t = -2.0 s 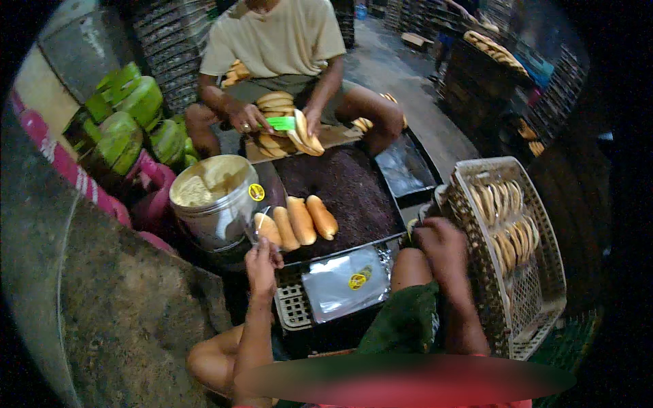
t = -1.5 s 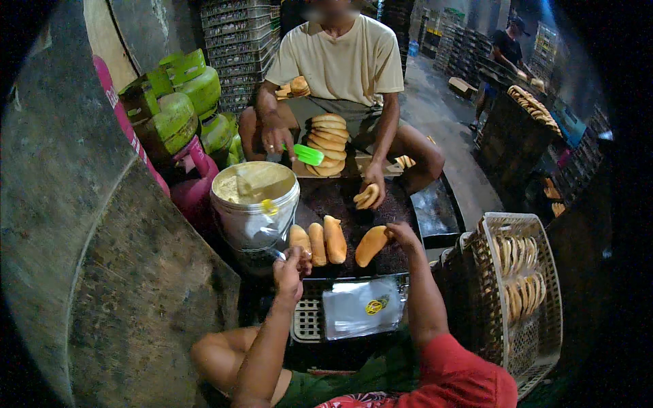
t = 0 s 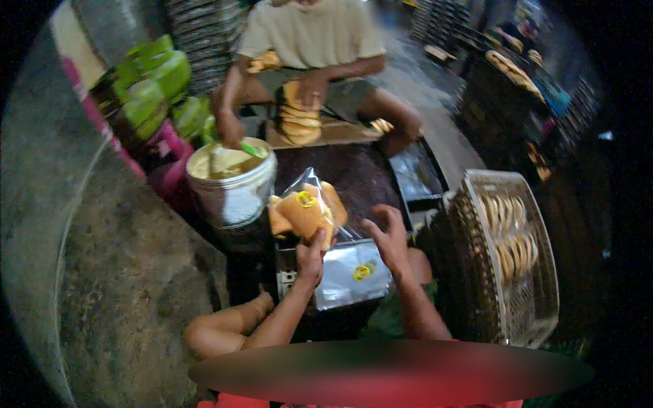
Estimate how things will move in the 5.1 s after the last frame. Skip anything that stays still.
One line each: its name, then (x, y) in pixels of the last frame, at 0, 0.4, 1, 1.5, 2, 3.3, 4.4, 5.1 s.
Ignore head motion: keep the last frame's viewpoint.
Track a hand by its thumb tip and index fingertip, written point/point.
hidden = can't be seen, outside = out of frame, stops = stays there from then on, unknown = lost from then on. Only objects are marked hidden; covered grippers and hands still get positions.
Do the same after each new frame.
golden filled bun: (306, 216) (522, 238) (507, 299) (506, 312) (506, 312) (506, 312) hidden hidden
golden filled bun: (335, 204) (335, 204) (335, 204) (334, 207) (305, 232) (328, 220) (509, 304) (513, 305)
golden filled bun: hidden hidden hidden hidden hidden (303, 96) (303, 96) (337, 190)
clear plastic bag with yellow label: (308, 208) (523, 236) (507, 300) (506, 312) (506, 312) (506, 312) hidden hidden
clear plastic bag with yellow label: hidden (347, 273) (313, 215) (280, 197) (256, 225) (331, 214) (509, 305) (513, 305)
clear plastic bag with yellow label: hidden hidden hidden hidden hidden (350, 277) (304, 202) (239, 189)
left hand: (326, 234)/(327, 227) (317, 270)/(316, 259) (298, 233)/(300, 236) (271, 218)/(276, 212) (267, 224)/(277, 226) (340, 237)/(337, 227) (287, 223)/(295, 228) (261, 214)/(261, 215)
right hand: (363, 226)/(372, 215) (520, 260)/(533, 238) (517, 283)/(531, 274) (321, 191)/(335, 196) (322, 240)/(323, 222) (347, 227)/(350, 220) (510, 307)/(519, 302) (334, 202)/(343, 194)

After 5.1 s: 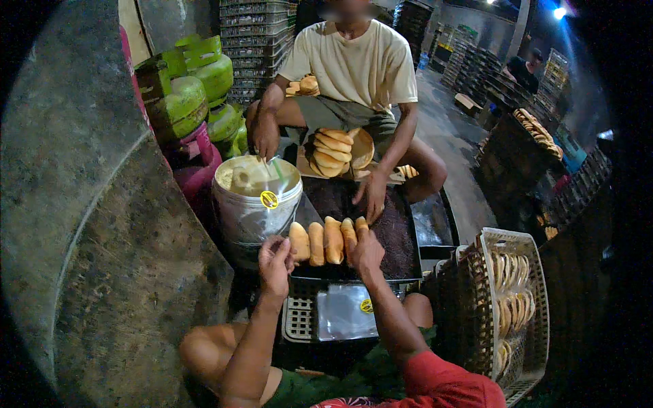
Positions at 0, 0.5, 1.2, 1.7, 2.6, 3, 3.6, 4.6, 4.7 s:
golden filled bun: (362, 230) (384, 219) (368, 249) (410, 257) (515, 339) hidden hidden hidden hidden
golden filled bun: hidden hidden (349, 146) (349, 146) (349, 146) (362, 239) (367, 243) (359, 249) (345, 254)
clear plastic bag with yellow label: (271, 212) (285, 225) (351, 222) (399, 246) (505, 345) hidden hidden hidden hidden
clear plastic bag with yellow label: hidden hidden hidden hidden (316, 227) (268, 213) (315, 220) (353, 223) (342, 234)
left hand: (286, 240)/(286, 241) (298, 240)/(301, 242) (353, 245)/(355, 240) (387, 254)/(388, 249) (312, 253)/(310, 260) (280, 241)/(282, 243) (327, 234)/(336, 236) (367, 265)/(361, 255) (343, 251)/(347, 243)
right hand: (353, 239)/(363, 233) (398, 230)/(404, 221) (377, 268)/(380, 254) (418, 255)/(424, 254) (514, 312)/(525, 303) (366, 229)/(379, 231) (386, 263)/(387, 249) (369, 280)/(373, 263) (367, 279)/(372, 263)

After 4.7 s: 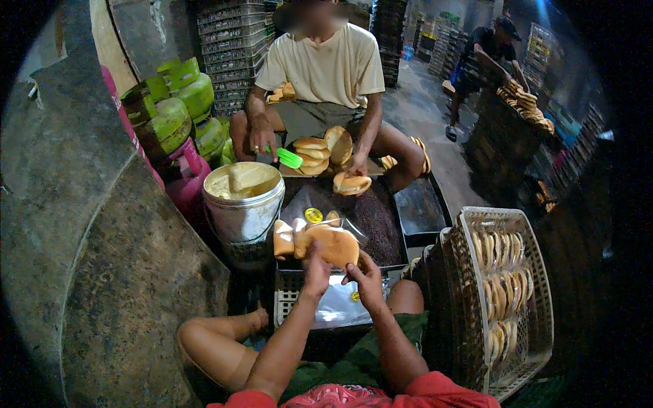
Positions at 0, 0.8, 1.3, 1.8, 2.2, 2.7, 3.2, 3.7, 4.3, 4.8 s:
golden filled bun: (329, 246) (535, 289) (524, 318) hidden hidden hidden hidden hidden hidden hidden
golden filled bun: (352, 185) (352, 185) (352, 185) (357, 228) (372, 234) (366, 238) (333, 239) (548, 265) (524, 319) hidden
golden filled bun: hidden hidden hidden (370, 210) (370, 210) (370, 210) (370, 210) (370, 210) (370, 210) (349, 227)
clear plastic bag with yellow label: (321, 226) (533, 290) (519, 325) hidden hidden hidden hidden hidden hidden hidden
clear plastic bag with yellow label: hidden (340, 284) (324, 244) (285, 225) (279, 217) (336, 212) (331, 232) (533, 270) (517, 327) hidden
clear plastic bag with yellow label: hidden hidden hidden hidden hidden hidden hidden (345, 298) (334, 252) (289, 226)
left hand: (323, 241)/(328, 235) (317, 286)/(305, 272) (303, 258)/(302, 259) (281, 249)/(288, 251) (301, 229)/(303, 229) (357, 244)/(354, 243) (340, 244)/(340, 240) (320, 292)/(315, 277) (313, 265)/(308, 271) (294, 247)/(300, 255)
right hand: (348, 267)/(353, 251) (532, 312)/(541, 303) (532, 314)/(544, 304) (347, 216)/(357, 221) (370, 230)/(372, 231) (371, 239)/(369, 235) (357, 258)/(360, 252) (531, 290)/(541, 275) (528, 316)/(533, 317) (340, 213)/(360, 209)

